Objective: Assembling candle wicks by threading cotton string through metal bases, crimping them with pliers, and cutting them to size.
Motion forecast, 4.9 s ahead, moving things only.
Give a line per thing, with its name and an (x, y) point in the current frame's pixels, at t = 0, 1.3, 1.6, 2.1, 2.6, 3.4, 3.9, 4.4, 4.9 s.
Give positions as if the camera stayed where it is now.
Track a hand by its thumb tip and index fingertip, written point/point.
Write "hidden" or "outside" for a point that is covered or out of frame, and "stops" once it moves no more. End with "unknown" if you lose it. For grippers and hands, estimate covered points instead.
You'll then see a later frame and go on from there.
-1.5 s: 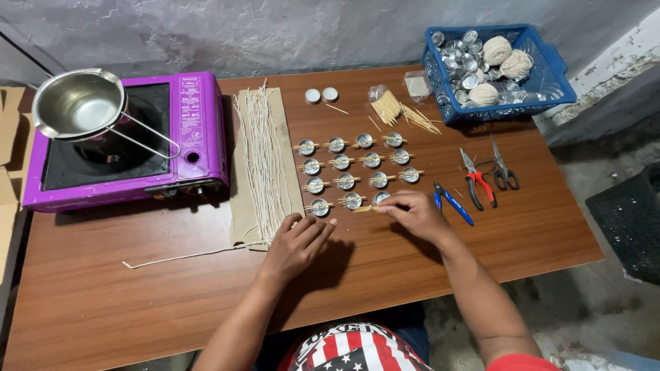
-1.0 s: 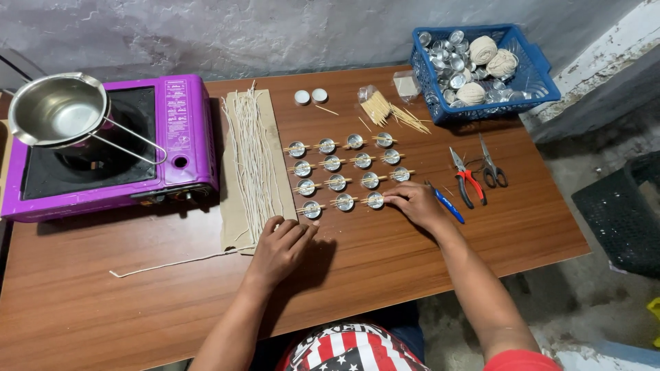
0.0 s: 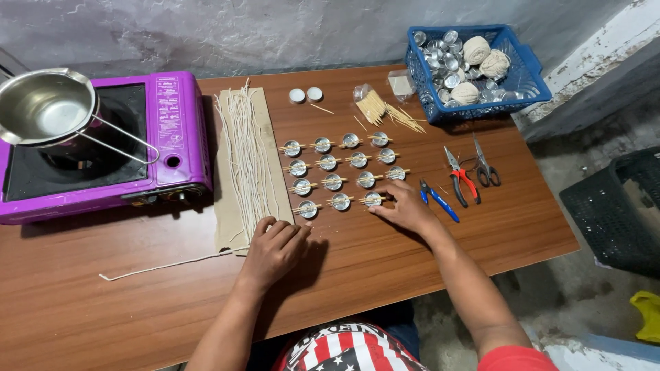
black-handled scissors: (484, 166) (484, 166) (484, 166) (483, 164) (484, 170) (499, 155) (376, 215) (338, 254) (321, 272)
long cotton string: (177, 264) (179, 265) (177, 265) (180, 271) (172, 281) (185, 266) (202, 268) (209, 267) (215, 263)
left hand: (308, 234)/(308, 231) (250, 238)/(255, 230) (246, 251)/(247, 247) (255, 253)/(253, 246) (251, 252)/(249, 246) (278, 248)/(263, 244) (277, 243)/(275, 243) (280, 243)/(276, 247) (288, 244)/(282, 247)
right hand: (372, 210)/(375, 190) (386, 207)/(386, 192) (436, 182)/(433, 175) (490, 177)/(493, 170) (485, 185)/(488, 178) (493, 171)/(505, 156) (374, 232)/(379, 208) (343, 271)/(336, 254) (326, 288)/(322, 279)

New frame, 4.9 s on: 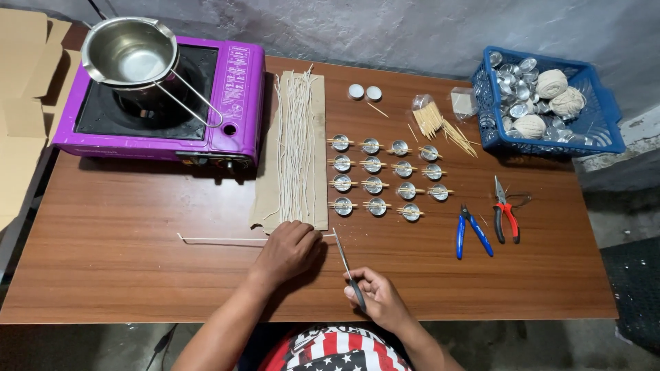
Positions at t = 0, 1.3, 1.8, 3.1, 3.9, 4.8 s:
black-handled scissors: (350, 274) (338, 273) (337, 272) (338, 272) (346, 272) (513, 205)
long cotton string: (256, 240) (262, 243) (263, 243) (264, 244) (252, 240) (224, 237)
left hand: (321, 237)/(315, 239) (325, 248)/(321, 248) (326, 247)/(320, 250) (325, 247)/(323, 250) (322, 241)/(314, 243) (291, 228)/(293, 227)
right hand: (348, 290)/(344, 280) (334, 286)/(330, 272) (333, 285)/(331, 274) (333, 287)/(332, 279) (346, 282)/(343, 249) (512, 227)/(519, 206)

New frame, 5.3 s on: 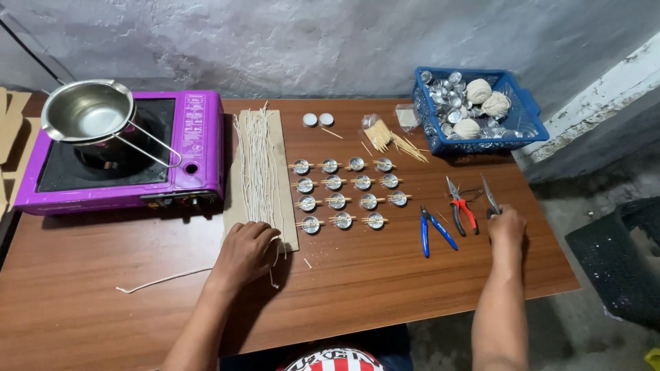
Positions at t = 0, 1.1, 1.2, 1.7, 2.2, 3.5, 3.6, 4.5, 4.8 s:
pair of toothpicks: hidden hidden hidden hidden (392, 146) (326, 205) (317, 215) (310, 227) (309, 227)
left hand: (276, 240)/(276, 235) (277, 217)/(274, 214) (278, 217)/(274, 215) (275, 218)/(273, 215) (276, 218)/(273, 214) (299, 225)/(297, 210) (304, 225)/(302, 210) (310, 225)/(306, 217) (310, 225)/(305, 216)
right hand: (494, 215)/(498, 207) (391, 148)/(394, 147) (388, 146)/(390, 146) (382, 147)/(385, 148) (392, 152)/(392, 151) (335, 216)/(336, 211) (327, 223)/(327, 218) (319, 235)/(315, 230) (320, 234)/(317, 226)

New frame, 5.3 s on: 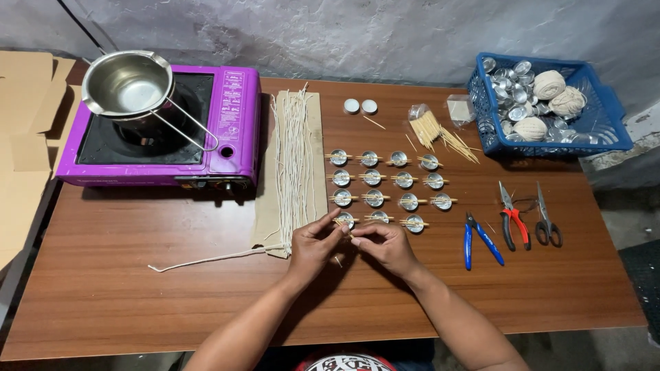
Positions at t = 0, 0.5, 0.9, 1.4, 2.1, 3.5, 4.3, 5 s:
pair of toothpicks: (346, 233) (348, 230) (347, 232) (346, 229) (349, 238) (334, 227) (351, 233) (354, 237)
left hand: (352, 233)/(342, 211) (351, 237)/(340, 207) (348, 231)/(338, 207) (346, 230)/(338, 209) (347, 239)/(342, 236) (332, 228)/(332, 227) (348, 235)/(347, 234) (351, 240)/(350, 237)
right hand: (353, 242)/(352, 231) (351, 238)/(351, 230) (357, 239)/(351, 234) (355, 237)/(352, 230) (351, 239)/(348, 237) (487, 225)/(485, 216) (357, 238)/(355, 230) (354, 246)/(352, 241)

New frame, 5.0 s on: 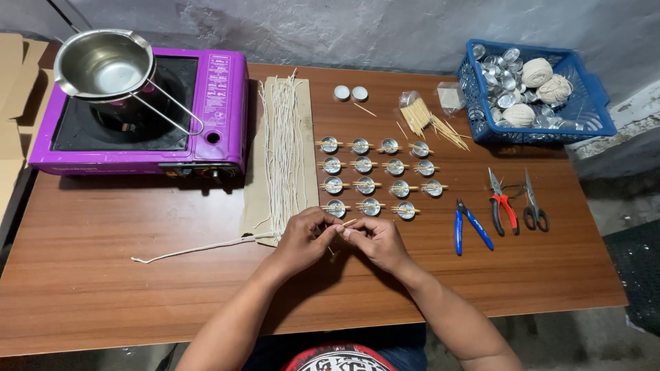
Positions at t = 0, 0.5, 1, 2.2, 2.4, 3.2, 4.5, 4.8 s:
pair of toothpicks: (345, 224) (344, 237) (341, 240) (343, 249) (341, 244) (355, 257) (352, 247) (350, 246)
left hand: (342, 226)/(341, 223) (340, 241)/(338, 241) (335, 246)/(333, 246) (334, 261)/(332, 262) (336, 245)/(334, 246) (351, 261)/(350, 262) (349, 253)/(349, 249) (348, 254)/(348, 252)
right hand: (345, 233)/(344, 229) (345, 234)/(342, 233) (344, 240)/(343, 240) (349, 246)/(354, 244) (344, 247)/(344, 244) (357, 261)/(354, 262) (359, 255)/(355, 256) (363, 259)/(360, 238)

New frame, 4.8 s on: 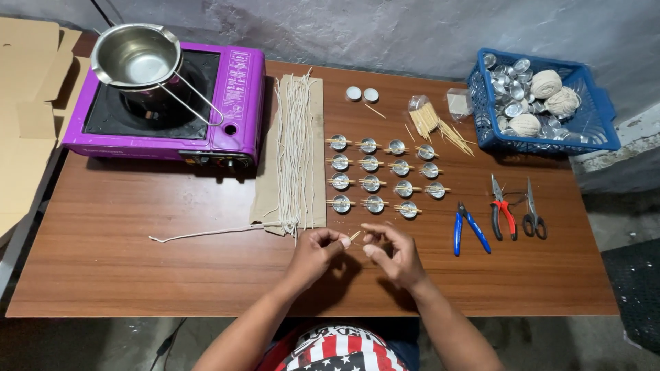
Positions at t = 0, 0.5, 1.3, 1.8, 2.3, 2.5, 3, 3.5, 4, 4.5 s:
pair of toothpicks: (353, 237) (349, 242) (346, 255) (340, 263) (350, 246) stops
short cotton wick piece: hidden hidden hidden hidden hidden hidden hidden (333, 240) (344, 250) (345, 248)
left hand: (351, 245)/(351, 243) (348, 246)/(348, 244) (343, 256)/(343, 258) (343, 257)/(344, 259) (342, 258)/(348, 255) (343, 254)/(349, 251) (345, 252)/(342, 251) stops
right hand: (364, 249)/(362, 231) (353, 241)/(349, 236) (349, 250)/(347, 249) (348, 254)/(346, 253) (354, 243)/(352, 244) (354, 243)/(351, 241) (353, 244)/(349, 242) stops

